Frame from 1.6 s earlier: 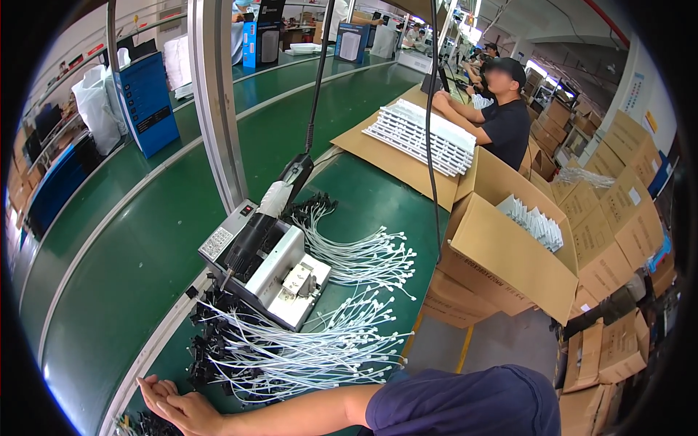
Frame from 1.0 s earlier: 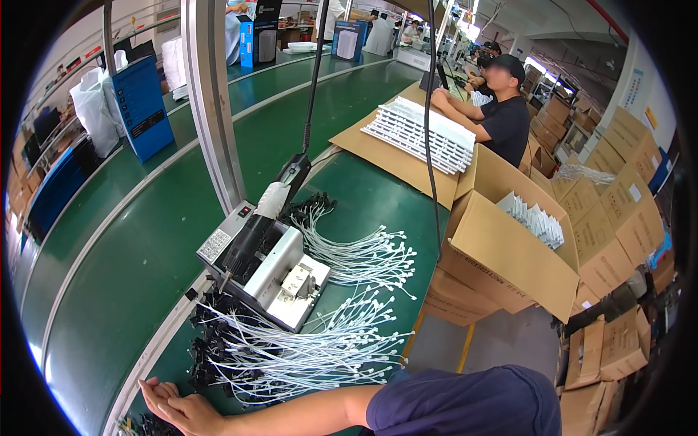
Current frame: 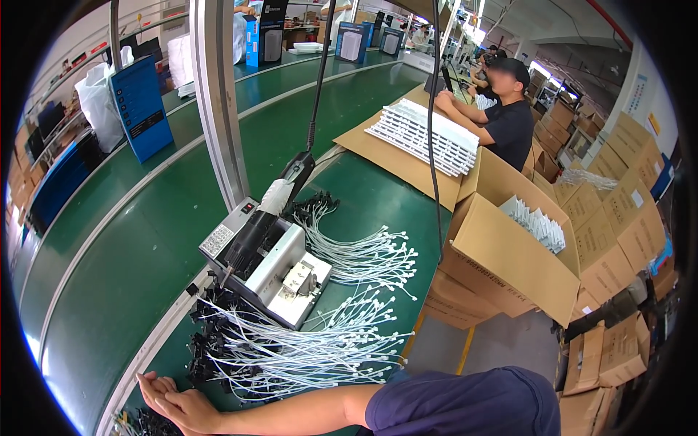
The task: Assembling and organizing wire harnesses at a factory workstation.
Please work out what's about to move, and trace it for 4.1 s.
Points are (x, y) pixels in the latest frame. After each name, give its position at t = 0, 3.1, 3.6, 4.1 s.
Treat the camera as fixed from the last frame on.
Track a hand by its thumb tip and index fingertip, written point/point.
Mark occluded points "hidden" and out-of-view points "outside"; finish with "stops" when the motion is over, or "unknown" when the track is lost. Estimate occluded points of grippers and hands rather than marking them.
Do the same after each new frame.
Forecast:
left hand: (158, 387)/(140, 377) (156, 384)/(159, 375) (147, 368)/(163, 368) (152, 362)/(160, 362)

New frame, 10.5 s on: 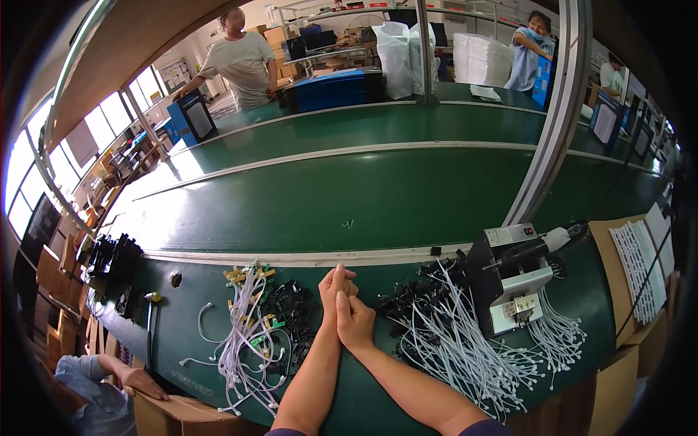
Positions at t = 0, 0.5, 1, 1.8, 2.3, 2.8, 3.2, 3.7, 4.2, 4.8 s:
right hand: (342, 295)/(344, 311) (342, 296)/(345, 312) (343, 297)/(345, 312) (344, 295)/(347, 311) (339, 297)/(341, 312) (328, 294)/(327, 299) (335, 291)/(333, 296) (337, 284)/(341, 283) (329, 278)/(338, 280) (331, 284)/(337, 273)

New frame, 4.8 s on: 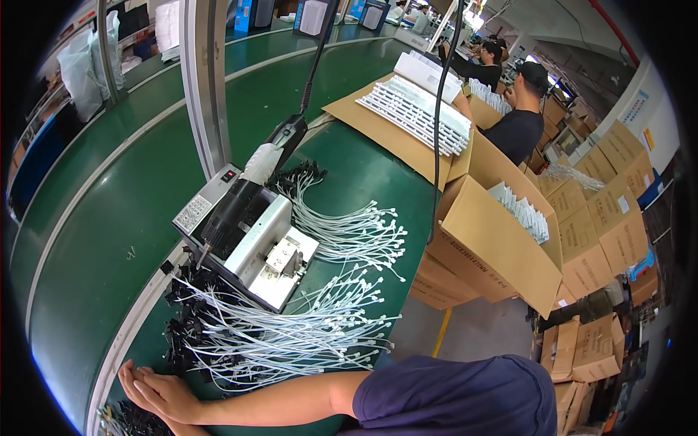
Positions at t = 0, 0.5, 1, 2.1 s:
left hand: (137, 376)/(126, 369) (140, 369)/(126, 366) (127, 366)/(140, 364) (128, 361)/(141, 361)
right hand: (136, 379)/(128, 368) (143, 387)/(140, 382) (144, 382)/(139, 374) (144, 380)/(138, 370)

